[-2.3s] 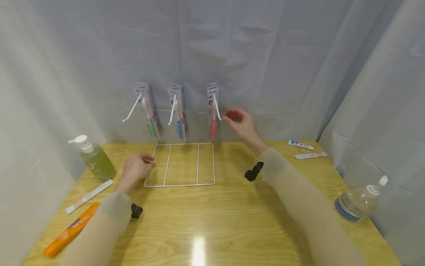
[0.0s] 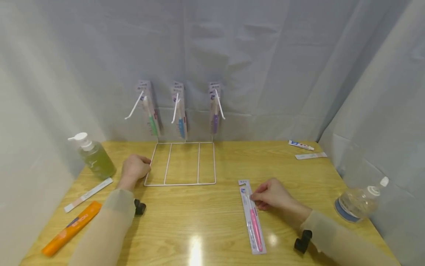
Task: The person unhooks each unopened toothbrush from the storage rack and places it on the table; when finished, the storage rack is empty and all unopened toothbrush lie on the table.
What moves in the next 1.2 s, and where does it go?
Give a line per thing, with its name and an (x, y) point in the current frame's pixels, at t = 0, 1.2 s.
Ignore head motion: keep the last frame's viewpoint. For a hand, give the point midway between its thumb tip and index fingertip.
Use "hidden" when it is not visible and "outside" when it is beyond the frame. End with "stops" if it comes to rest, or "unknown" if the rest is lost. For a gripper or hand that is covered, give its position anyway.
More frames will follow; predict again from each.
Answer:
right hand: (244, 196) (212, 106)

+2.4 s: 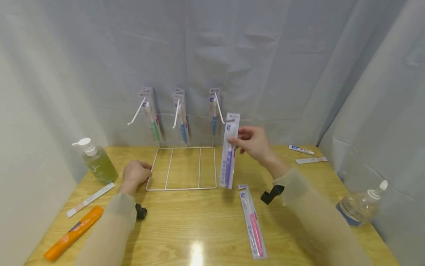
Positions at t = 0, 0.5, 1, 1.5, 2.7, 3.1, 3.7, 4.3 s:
packaged purple toothbrush: (229, 151) (233, 210) (235, 222) stops
packaged blue toothbrush: (214, 115) (214, 115) (214, 115) (214, 115) (228, 132) (219, 194) (216, 228) (216, 229)
left hand: (148, 169) (148, 170) (149, 170) (148, 170) (148, 170) (149, 170) (149, 170) (165, 152)
right hand: (224, 138) (224, 189) (226, 196) (225, 158) (226, 122) (217, 173) (213, 202) (216, 172)

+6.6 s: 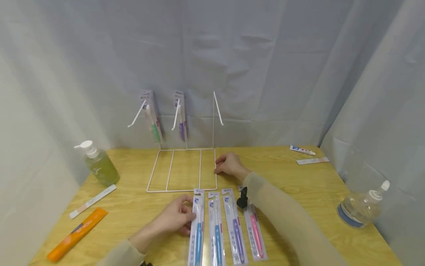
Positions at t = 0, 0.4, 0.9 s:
left hand: (192, 207) (184, 194) (168, 124)

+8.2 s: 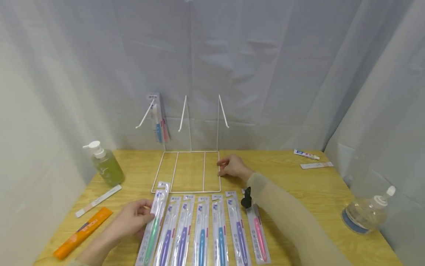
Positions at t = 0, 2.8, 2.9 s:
packaged green toothbrush: (153, 224) (152, 236) (152, 236)
left hand: (152, 208) (133, 202) (135, 183)

